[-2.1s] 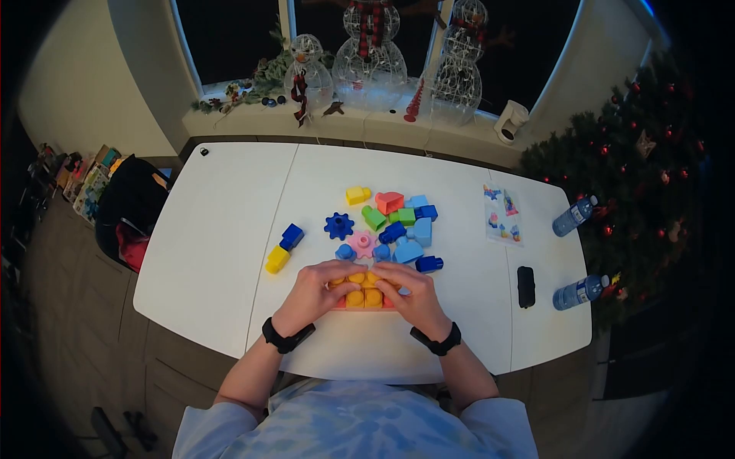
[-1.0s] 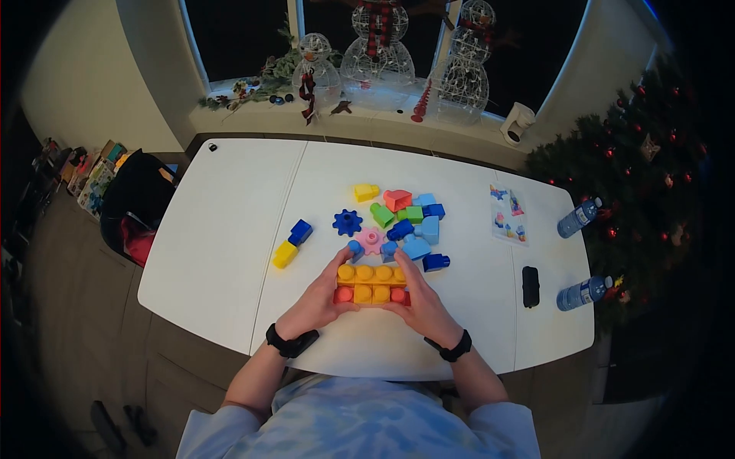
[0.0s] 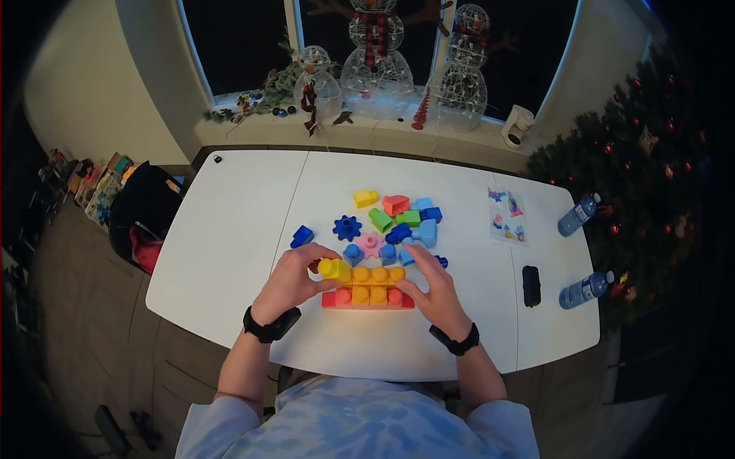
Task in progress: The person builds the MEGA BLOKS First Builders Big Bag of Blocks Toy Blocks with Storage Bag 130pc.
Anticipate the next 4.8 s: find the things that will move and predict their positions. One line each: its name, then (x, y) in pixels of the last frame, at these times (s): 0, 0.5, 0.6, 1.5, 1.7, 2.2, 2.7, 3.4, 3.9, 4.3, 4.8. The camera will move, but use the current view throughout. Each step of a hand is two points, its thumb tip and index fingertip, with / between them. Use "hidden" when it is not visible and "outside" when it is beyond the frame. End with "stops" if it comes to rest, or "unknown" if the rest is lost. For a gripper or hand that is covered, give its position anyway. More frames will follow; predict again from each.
dark blue block: (397, 234) (397, 234) (397, 234) (394, 236) (394, 228) (359, 268) stops
dark blue block: (431, 215) (431, 215) (431, 215) (431, 215) (431, 215) (431, 215) (431, 215) (433, 216) (398, 252) (380, 270) (381, 271)
left hand: (334, 282)/(336, 258) (347, 283)/(346, 260) (347, 283)/(347, 260) (346, 282)/(346, 258) (346, 283)/(346, 259) (346, 283)/(346, 258) (347, 283)/(347, 258) (357, 284)/(355, 257) stops
right hand: (399, 281)/(408, 244) (444, 219)/(454, 187) (434, 224)/(439, 197) (404, 235)/(390, 224) (401, 233)/(390, 217) (358, 276)/(357, 250) (363, 279)/(360, 250) (442, 220)/(434, 205) (402, 267)/(403, 244) (382, 281)/(389, 259) (382, 282)/(388, 258)

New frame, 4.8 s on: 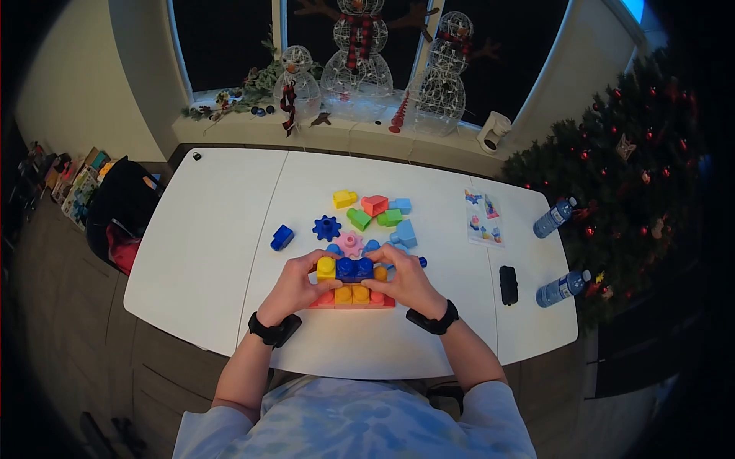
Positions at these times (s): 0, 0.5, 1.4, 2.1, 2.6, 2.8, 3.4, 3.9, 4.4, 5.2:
red and orange block base: (351, 294) (351, 294) (351, 294) (351, 294) (351, 294) (351, 294) (352, 294) (336, 289) (322, 284) (329, 265)
yellow block: (326, 269) (326, 269) (326, 269) (326, 269) (326, 269) (326, 269) (325, 269) (306, 265) (291, 257) (302, 239)
yellow block: (343, 199) (343, 199) (381, 215) (385, 267) (385, 273) (385, 273) (385, 273) (363, 265) (345, 257) (353, 238)
dark blue block: (345, 270) (345, 270) (345, 270) (345, 270) (345, 270) (345, 270) (345, 269) (326, 264) (310, 257) (320, 237)
dark blue block: (364, 270) (364, 270) (364, 270) (364, 270) (364, 270) (364, 270) (365, 271) (344, 265) (326, 257) (335, 237)
dark blue block: (281, 238) (281, 238) (281, 238) (281, 238) (281, 238) (281, 238) (344, 241) (390, 230) stops
dark blue gear block: (326, 227) (326, 227) (326, 227) (326, 227) (326, 227) (333, 224) (353, 216) (374, 216) stops
left hand: (340, 283)/(338, 256) (332, 285)/(329, 259) (330, 285)/(328, 260) (331, 285)/(328, 260) (334, 286)/(332, 261) (339, 287)/(335, 262) (338, 287)/(335, 264) (320, 282)/(315, 260) (305, 272)/(299, 252) (311, 261)/(304, 226)
right hand: (365, 280)/(370, 257) (371, 188)/(367, 172) (384, 220)/(382, 202) (379, 275)/(375, 254) (351, 208)/(337, 188) (308, 246)/(281, 230) (367, 258)/(336, 252) (384, 261)/(350, 251) (389, 261)/(379, 259) (398, 220)/(403, 196)

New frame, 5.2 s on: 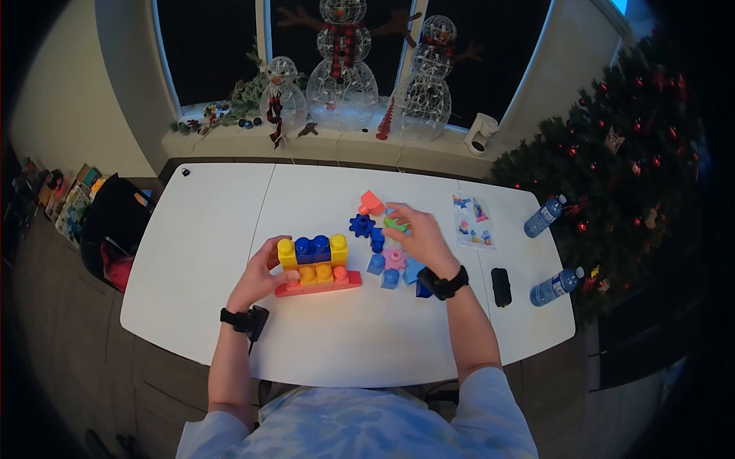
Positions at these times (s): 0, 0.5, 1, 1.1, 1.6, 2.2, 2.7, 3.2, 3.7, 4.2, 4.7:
dark blue block: (377, 240) (377, 240) (377, 240) (377, 240) hidden hidden (373, 239) (359, 208) (308, 237) stops
green block: (394, 225) (394, 225) (389, 223) (392, 216) (287, 235) stops
left hand: (299, 273)/(291, 239) (302, 293)/(293, 248) (296, 259)/(290, 232) (297, 258)/(292, 235) (298, 260)/(293, 239) (299, 260)/(293, 241) (299, 254)/(291, 232) (302, 259)/(294, 236) stops
right hand: (383, 229)/(388, 205) (418, 289)/(429, 281) (390, 228)/(391, 212) (391, 223)/(393, 208) (285, 243)/(284, 218) (285, 249)/(285, 226) (379, 230)/(367, 223) (358, 219)/(359, 199) (310, 248)/(307, 226) (350, 212)/(353, 190) (405, 281)/(429, 258)

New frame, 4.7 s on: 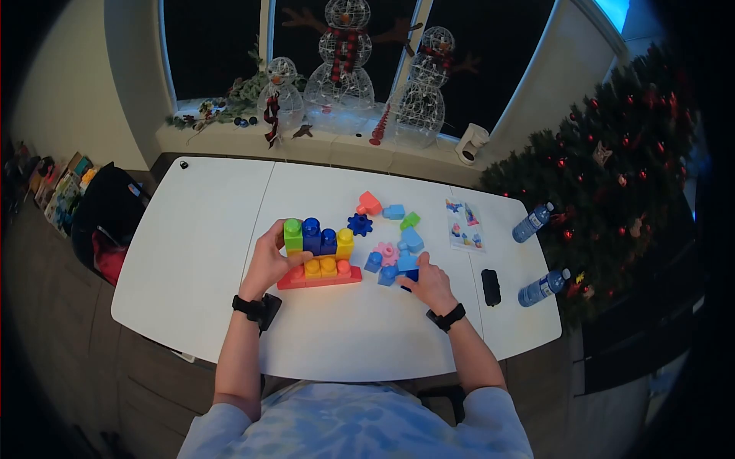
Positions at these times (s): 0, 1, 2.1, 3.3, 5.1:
dark blue block: (410, 279) (330, 230) stops
green block: (410, 221) (410, 221) (412, 223) (348, 228) (349, 229)
right hand: (401, 278)/(423, 257) (332, 241)/(333, 219) (420, 225)/(407, 214) (347, 238)/(346, 216) (413, 250)/(406, 228)

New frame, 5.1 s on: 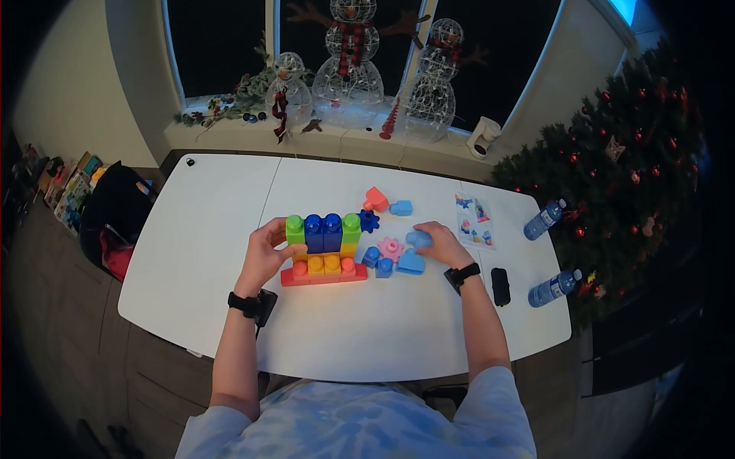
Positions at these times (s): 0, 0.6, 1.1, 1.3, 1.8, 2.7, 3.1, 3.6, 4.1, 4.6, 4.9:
medium blue block: (372, 256) (372, 256) (372, 256) (372, 256) (372, 255) (313, 216) stops
medium blue block: (385, 267) (385, 267) (385, 267) (385, 267) (385, 267) (385, 267) (385, 267) (383, 222) (335, 213) (336, 213) (335, 220)
light blue sloped block: (419, 240) (433, 239) stops
right hand: (421, 248)/(414, 225) (432, 234)/(441, 232) (436, 247)/(447, 245) (436, 238)/(446, 234) (369, 260)/(372, 242) (317, 219)/(311, 196) (365, 205)/(365, 181) (382, 232)/(380, 211) (338, 216)/(333, 191) (342, 217)/(337, 191) (422, 189)/(424, 174)

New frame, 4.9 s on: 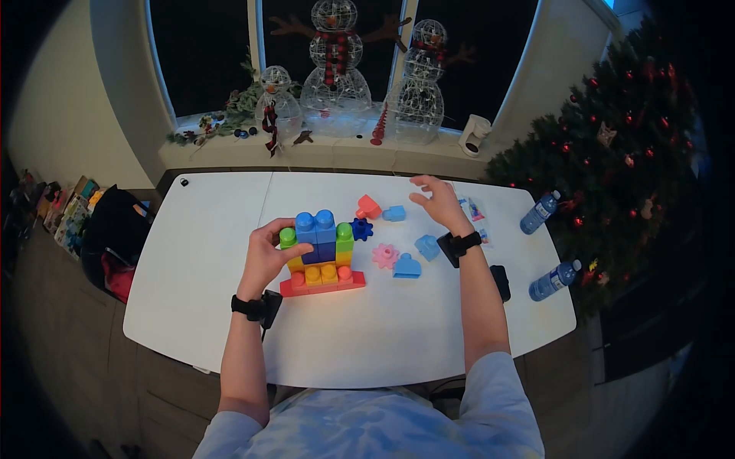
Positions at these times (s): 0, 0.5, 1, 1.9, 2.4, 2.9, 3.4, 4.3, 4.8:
light blue sloped block: (407, 267) (404, 266) (404, 270) (310, 216) (312, 217) (314, 217) (314, 217) (314, 217) (302, 210)
small light blue block: (394, 213) (394, 213) (394, 213) (394, 213) (392, 213) (389, 213) (388, 180) (313, 190) (301, 183)
left hand: (310, 244)/(300, 223) (311, 245)/(300, 222) (316, 246)/(302, 211) (324, 240)/(305, 201) (323, 240)/(308, 209) (323, 241)/(311, 221) (321, 242)/(312, 220) (322, 243)/(312, 218) (310, 242)/(301, 215)
right hand: (411, 194)/(413, 178) (408, 269)/(409, 249) (408, 280)/(411, 250) (317, 223)/(304, 193) (319, 220)/(301, 187) (393, 212)/(385, 193) (384, 189)/(386, 174) (308, 209)/(307, 177) (349, 194)/(350, 164)

